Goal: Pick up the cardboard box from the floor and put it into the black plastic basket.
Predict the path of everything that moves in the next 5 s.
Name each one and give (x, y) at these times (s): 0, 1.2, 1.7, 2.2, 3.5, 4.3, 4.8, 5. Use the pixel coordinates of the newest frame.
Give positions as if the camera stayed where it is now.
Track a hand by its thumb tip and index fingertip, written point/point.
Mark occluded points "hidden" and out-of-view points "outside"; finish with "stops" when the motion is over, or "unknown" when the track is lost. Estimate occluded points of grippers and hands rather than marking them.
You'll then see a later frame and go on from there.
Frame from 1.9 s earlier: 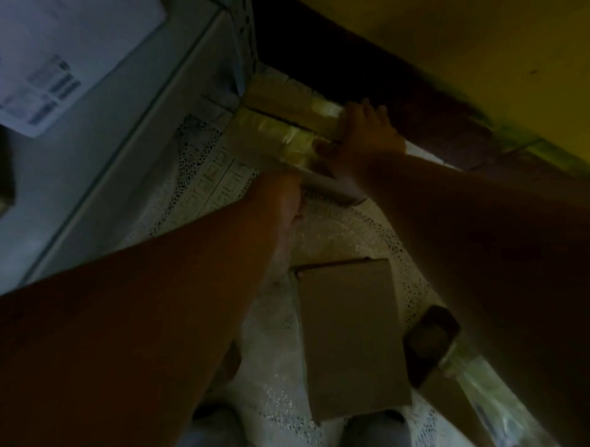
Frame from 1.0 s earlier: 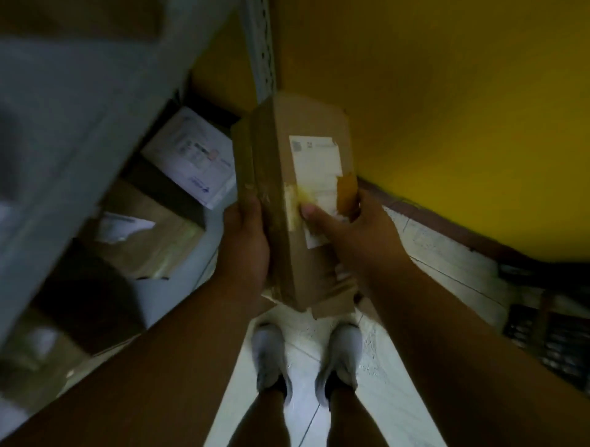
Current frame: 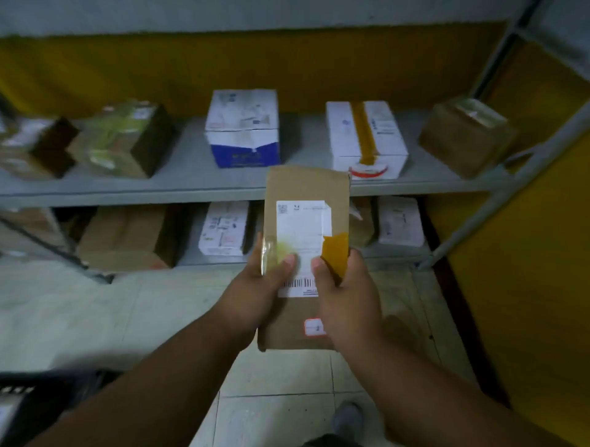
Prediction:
long cardboard box with orange tape: (304, 256) outside outside outside (60, 444) outside hidden hidden
left hand: (297, 256)/(291, 242) outside outside outside (47, 445)/(57, 428) outside outside outside
right hand: (316, 256)/(327, 254) outside outside outside (55, 441)/(65, 428) outside outside outside

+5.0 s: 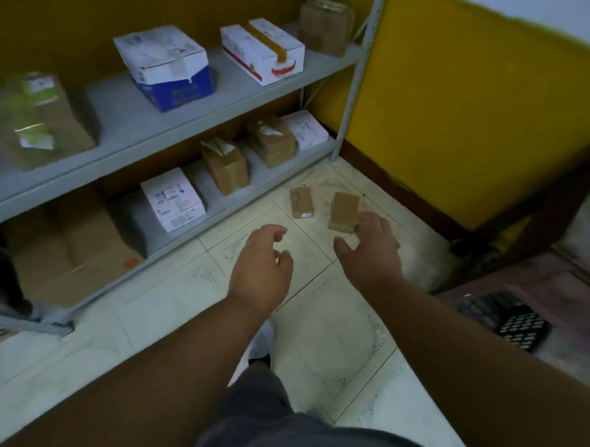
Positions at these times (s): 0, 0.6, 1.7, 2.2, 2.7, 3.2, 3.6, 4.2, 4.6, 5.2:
crumpled cardboard box with clear tape: (378, 240) (378, 240) (373, 231) (373, 246) (375, 201) (390, 84) (386, 11) (299, 48) (73, 235) outside
left hand: (284, 250)/(286, 230) (363, 116)/(373, 109) (362, 208)/(362, 208) unknown
right hand: (336, 239)/(355, 218) (400, 126)/(421, 115) (371, 210)/(376, 206) (375, 228)/(388, 230) (383, 185)/(391, 191) (407, 59)/(409, 72) outside (316, 18)/(322, 6) (88, 217)/(99, 174) outside

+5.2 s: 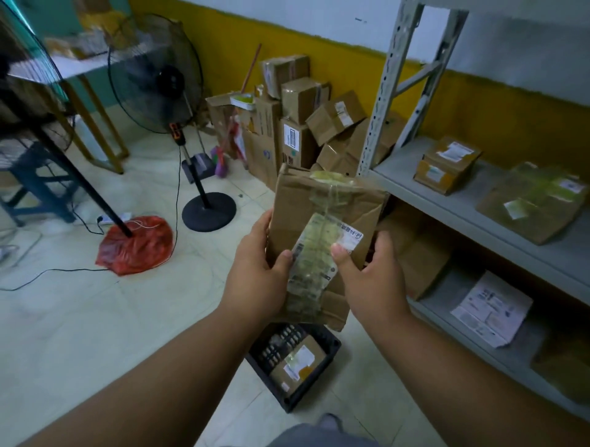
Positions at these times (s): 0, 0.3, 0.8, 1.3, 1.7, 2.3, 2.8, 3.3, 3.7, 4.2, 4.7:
crumpled cardboard box with clear tape: (321, 247) (280, 197) (260, 194) (276, 274) (273, 318) (274, 328) (276, 332) stops
left hand: (289, 246)/(280, 204) (261, 205)/(254, 171) (259, 201)/(261, 186) (265, 274)/(277, 263) (266, 311)/(274, 310) (266, 331)/(270, 323) (268, 340)/(274, 327) (260, 348)/(275, 340) (275, 336)/(276, 327) (275, 333)/(275, 323) (269, 343)/(275, 329)
right hand: (334, 243)/(353, 237) (299, 201)/(312, 197) (292, 211)/(300, 210) (296, 284)/(304, 285) (289, 327)/(291, 328) (281, 337)/(292, 337) (273, 339)/(282, 334) (262, 347)/(278, 340) (277, 333)/(287, 335) (279, 337)/(290, 340) (273, 344)/(287, 340)

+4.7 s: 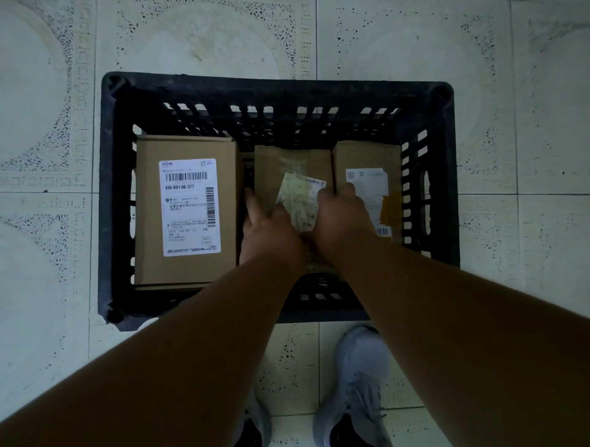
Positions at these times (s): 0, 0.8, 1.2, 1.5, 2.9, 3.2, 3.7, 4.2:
crumpled cardboard box with clear tape: (295, 205) (295, 216) (316, 239) stops
left hand: (303, 239)/(283, 201) (286, 215)/(282, 196) outside unknown
right hand: (307, 229)/(322, 197) (308, 222)/(301, 189) outside unknown

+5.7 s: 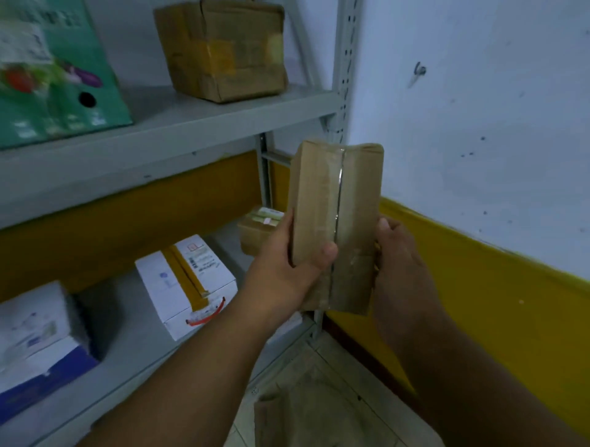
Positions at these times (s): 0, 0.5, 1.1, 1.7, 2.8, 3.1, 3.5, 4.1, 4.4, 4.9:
cardboard box with blue and white label: (336, 227) (235, 321) hidden hidden hidden hidden hidden hidden hidden hidden
left hand: (337, 237)/(319, 201) (232, 387)/(135, 332) unknown
right hand: (380, 219)/(358, 211) (261, 367)/(286, 235) unknown

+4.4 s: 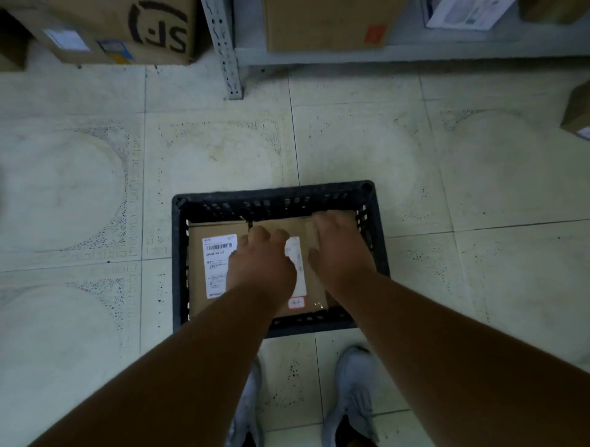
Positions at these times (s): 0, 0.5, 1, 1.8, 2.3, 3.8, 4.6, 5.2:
small cardboard box with black print: (578, 112) (578, 112) (578, 112) hidden hidden outside hidden hidden

